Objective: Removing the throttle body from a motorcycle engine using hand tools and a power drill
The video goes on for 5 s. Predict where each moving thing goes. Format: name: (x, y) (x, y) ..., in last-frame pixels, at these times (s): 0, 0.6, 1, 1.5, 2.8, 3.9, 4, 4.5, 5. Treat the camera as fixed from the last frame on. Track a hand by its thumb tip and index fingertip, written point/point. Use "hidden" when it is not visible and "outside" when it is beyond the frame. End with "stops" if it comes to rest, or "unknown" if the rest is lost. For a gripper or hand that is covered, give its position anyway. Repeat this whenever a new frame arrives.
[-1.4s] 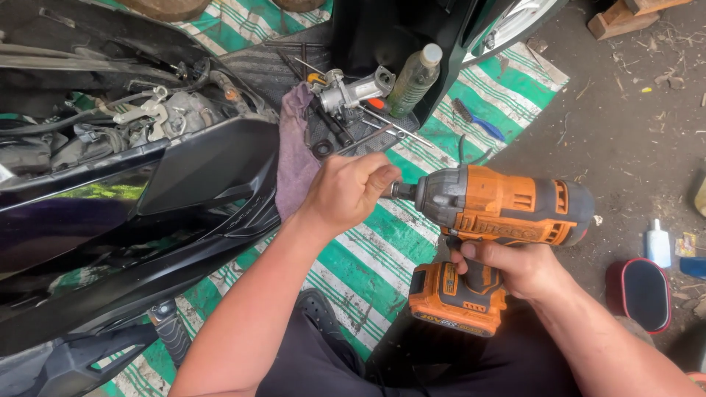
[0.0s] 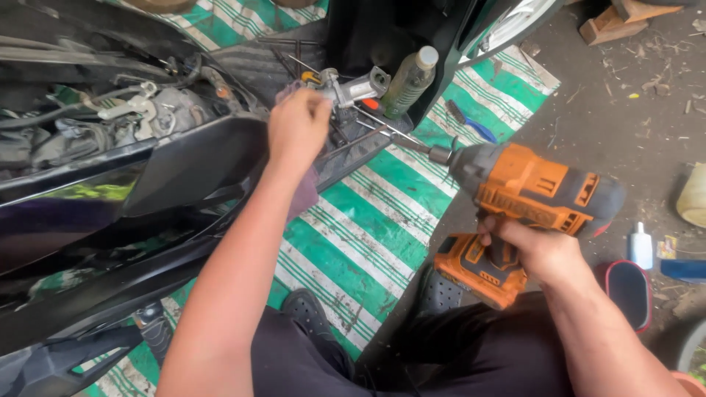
orange cordless impact wrench: (521, 204) (541, 196) (536, 206) (520, 237) (475, 238) (482, 250) (483, 240) (454, 242) (459, 242)
silver metal throttle body: (351, 89) (362, 89) (313, 58) (333, 122) (324, 151) (333, 171) (332, 171) (326, 167) (332, 168)
left hand: (326, 101)/(324, 100) (348, 83)/(344, 86) (324, 85)/(303, 71) (297, 104)/(318, 99) (314, 129)/(328, 133) (334, 145)/(340, 153) (337, 145)/(342, 149) (323, 147)/(327, 150) (331, 148)/(335, 154)
right hand: (490, 221)/(490, 224) (492, 208)/(496, 217) (492, 220)/(493, 229) (486, 257)/(477, 244) (456, 261)/(433, 246) (442, 264)/(432, 246) (451, 266)/(432, 244) (443, 249)/(411, 245) (448, 255)/(415, 247)

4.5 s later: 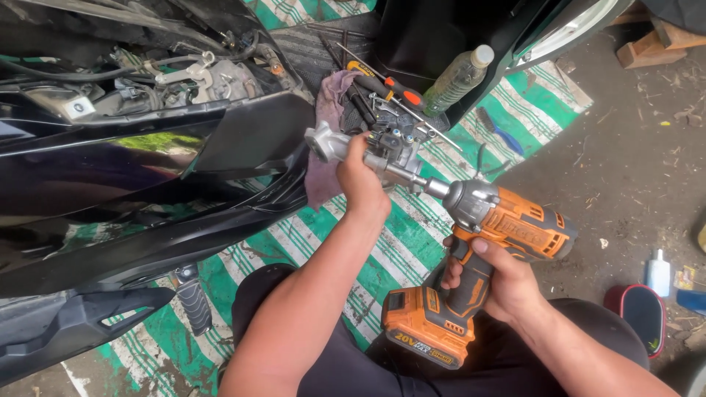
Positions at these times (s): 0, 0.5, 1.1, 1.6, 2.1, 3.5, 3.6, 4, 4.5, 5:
orange cordless impact wrench: (491, 240) (497, 241) (498, 241) (545, 233) (528, 254) (511, 241) (507, 239) (502, 234) (494, 239) (499, 242)
silver metal throttle body: (375, 153) (381, 155) (381, 152) (367, 129) (374, 136) (385, 147) stops
left hand: (368, 136)/(369, 140) (377, 138)/(376, 144) (377, 138)/(381, 143) (347, 107)/(347, 121) (356, 108)/(382, 115) (380, 114)/(387, 117) (379, 120)/(386, 126) (377, 123)/(382, 134) (384, 121)/(379, 139) (385, 124)/(383, 139)
right hand: (480, 247)/(445, 240) (485, 252)/(450, 242) (476, 265)/(455, 247) (517, 258)/(491, 238) (498, 287)/(477, 261) (472, 258)/(462, 251) (472, 256)/(456, 242) (479, 247)/(457, 240) (467, 257)/(450, 239) (472, 261)/(456, 242)

